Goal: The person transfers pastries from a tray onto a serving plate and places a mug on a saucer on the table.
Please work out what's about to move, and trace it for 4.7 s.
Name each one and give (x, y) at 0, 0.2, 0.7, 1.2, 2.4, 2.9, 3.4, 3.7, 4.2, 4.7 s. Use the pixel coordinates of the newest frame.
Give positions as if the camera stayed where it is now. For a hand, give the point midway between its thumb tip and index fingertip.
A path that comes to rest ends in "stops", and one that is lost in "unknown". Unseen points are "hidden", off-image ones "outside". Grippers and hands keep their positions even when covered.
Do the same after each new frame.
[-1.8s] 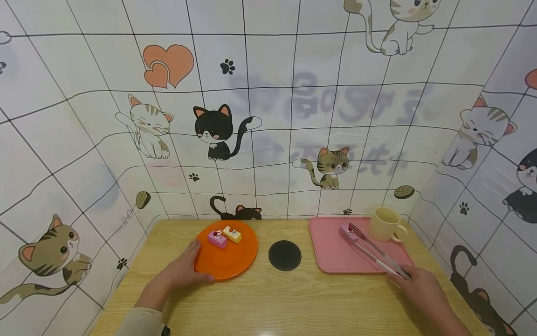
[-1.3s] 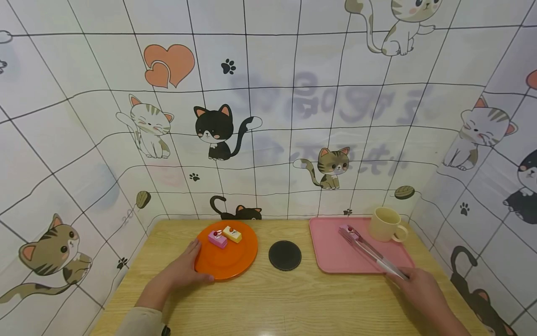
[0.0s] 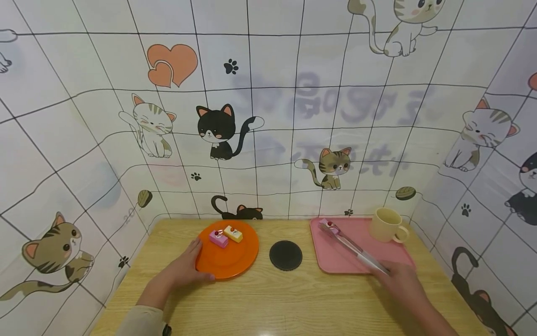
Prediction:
metal tongs with white grips: (356, 249) (352, 250) (342, 249) (330, 249) (305, 252) (292, 255) (278, 255) (271, 257) (264, 259) (257, 261)
pink pastry with red topping: (331, 229) (327, 227) (316, 228) (303, 228) (276, 234) (262, 238) (248, 242) (240, 246) (232, 249) (224, 252)
right hand: (374, 269) (369, 267) (360, 266) (349, 265) (324, 266) (312, 268) (300, 270) (295, 273) (286, 273) (278, 274)

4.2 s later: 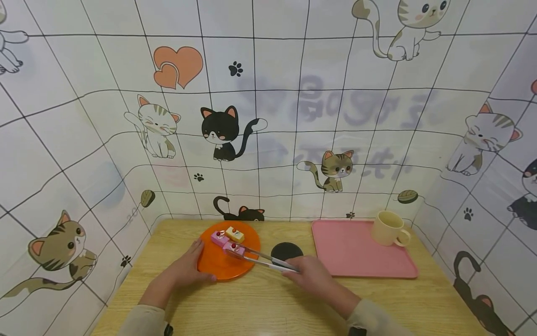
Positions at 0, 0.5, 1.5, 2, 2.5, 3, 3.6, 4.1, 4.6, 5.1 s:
metal tongs with white grips: (266, 260) (259, 262) (252, 263) (251, 263) (252, 264) (254, 261) (264, 264) (281, 268) (300, 274) (318, 280)
pink pastry with red topping: (234, 250) (226, 253) (219, 253) stops
right hand: (288, 275) (279, 275) (269, 272) (267, 273) (267, 273) (271, 273) (284, 277) (303, 282) (321, 287) (336, 289)

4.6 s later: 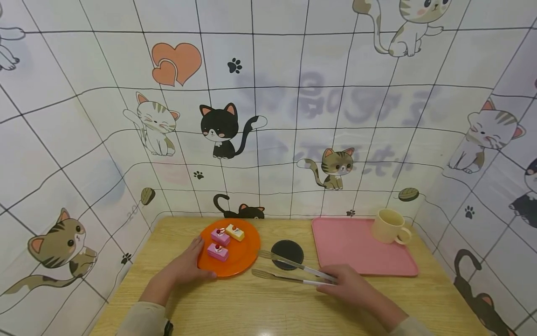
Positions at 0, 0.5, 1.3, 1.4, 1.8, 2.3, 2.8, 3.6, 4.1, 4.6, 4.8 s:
metal tongs with white grips: (300, 272) (317, 278) (339, 286) (343, 287) (353, 288) (361, 289) stops
right hand: (320, 285) (335, 287) (360, 295) (363, 296) (374, 297) (382, 298) (384, 298) (383, 294) (383, 293) (383, 289) (383, 281)

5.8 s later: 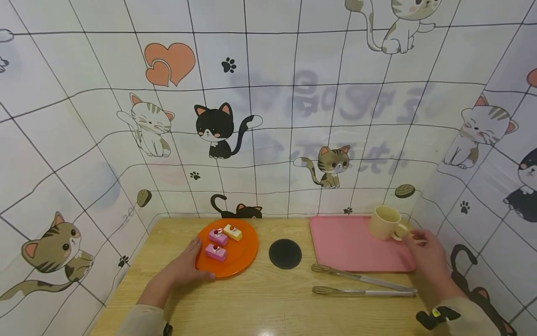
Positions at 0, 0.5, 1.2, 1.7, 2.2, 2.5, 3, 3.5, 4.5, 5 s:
pale yellow mug: (385, 223) (385, 223) (385, 223) (385, 224) (384, 223) (382, 221) (373, 219) (363, 221) (348, 222) (341, 224)
right hand: (411, 235) (410, 227) (405, 228) (405, 230) (404, 230) (401, 229) (392, 226) (381, 224) (367, 225) (359, 226)

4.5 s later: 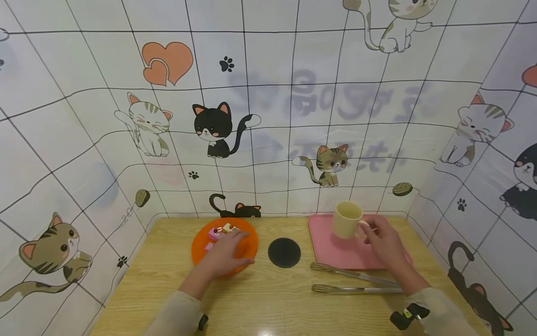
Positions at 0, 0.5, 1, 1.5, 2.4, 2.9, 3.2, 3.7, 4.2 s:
pale yellow mug: (347, 220) (340, 222) (334, 223) (330, 223) (318, 227) (306, 230) (300, 233) (292, 238) (288, 241)
left hand: (255, 248) (268, 249) (274, 252) (279, 252) stops
right hand: (365, 223) (358, 225) (352, 226) (348, 227) (337, 231) (325, 234) (319, 237) (311, 241) (306, 243)

